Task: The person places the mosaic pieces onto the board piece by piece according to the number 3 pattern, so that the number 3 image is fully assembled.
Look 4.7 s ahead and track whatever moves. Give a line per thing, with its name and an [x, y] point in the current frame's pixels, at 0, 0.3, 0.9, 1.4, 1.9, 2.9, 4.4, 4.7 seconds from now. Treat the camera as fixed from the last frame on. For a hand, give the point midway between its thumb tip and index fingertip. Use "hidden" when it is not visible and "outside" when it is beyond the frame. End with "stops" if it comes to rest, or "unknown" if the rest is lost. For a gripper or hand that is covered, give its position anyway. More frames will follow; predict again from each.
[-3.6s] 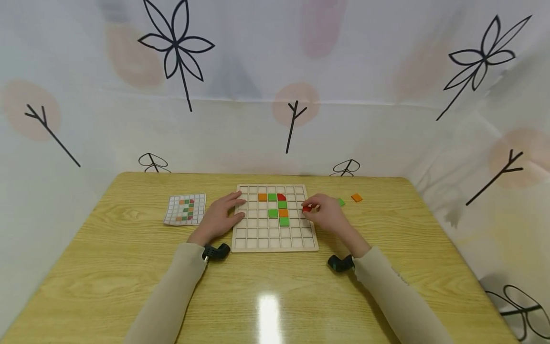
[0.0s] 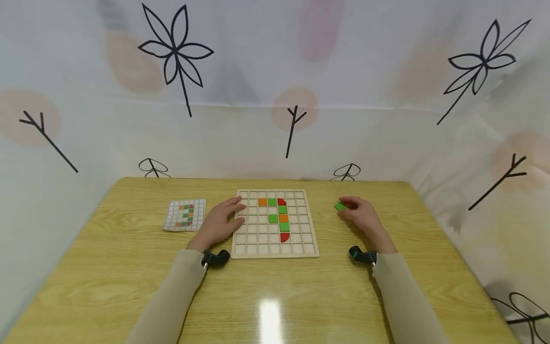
green square mosaic piece: [339, 207] [339, 207] [338, 209] [327, 209] [303, 217] [276, 238] stops
right hand: [348, 206] [347, 208] [345, 209] [333, 210] [309, 219] [284, 242] stops

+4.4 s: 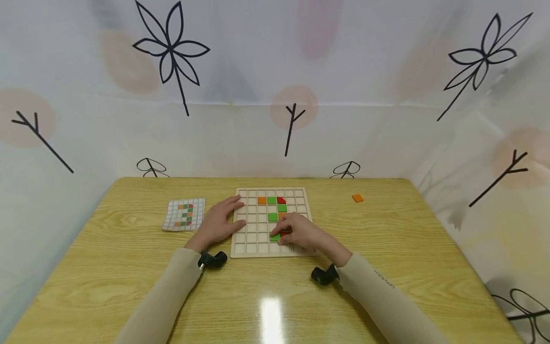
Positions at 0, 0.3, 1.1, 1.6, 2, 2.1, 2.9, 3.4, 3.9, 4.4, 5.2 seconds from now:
right hand: [281, 242] [281, 238] [281, 236] [289, 227] [312, 218] [319, 216] [371, 199] [368, 197] [365, 201] [362, 203] [361, 203]

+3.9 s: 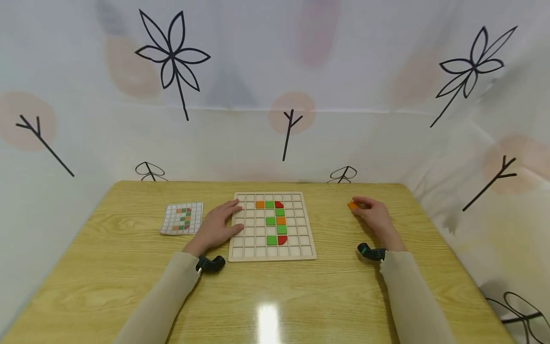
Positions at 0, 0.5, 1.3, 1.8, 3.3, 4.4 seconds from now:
orange square mosaic piece: [353, 206] [351, 208] [352, 208] [330, 209] [263, 235] [260, 240]
right hand: [362, 205] [359, 207] [357, 207] [335, 211] [266, 237] [264, 242]

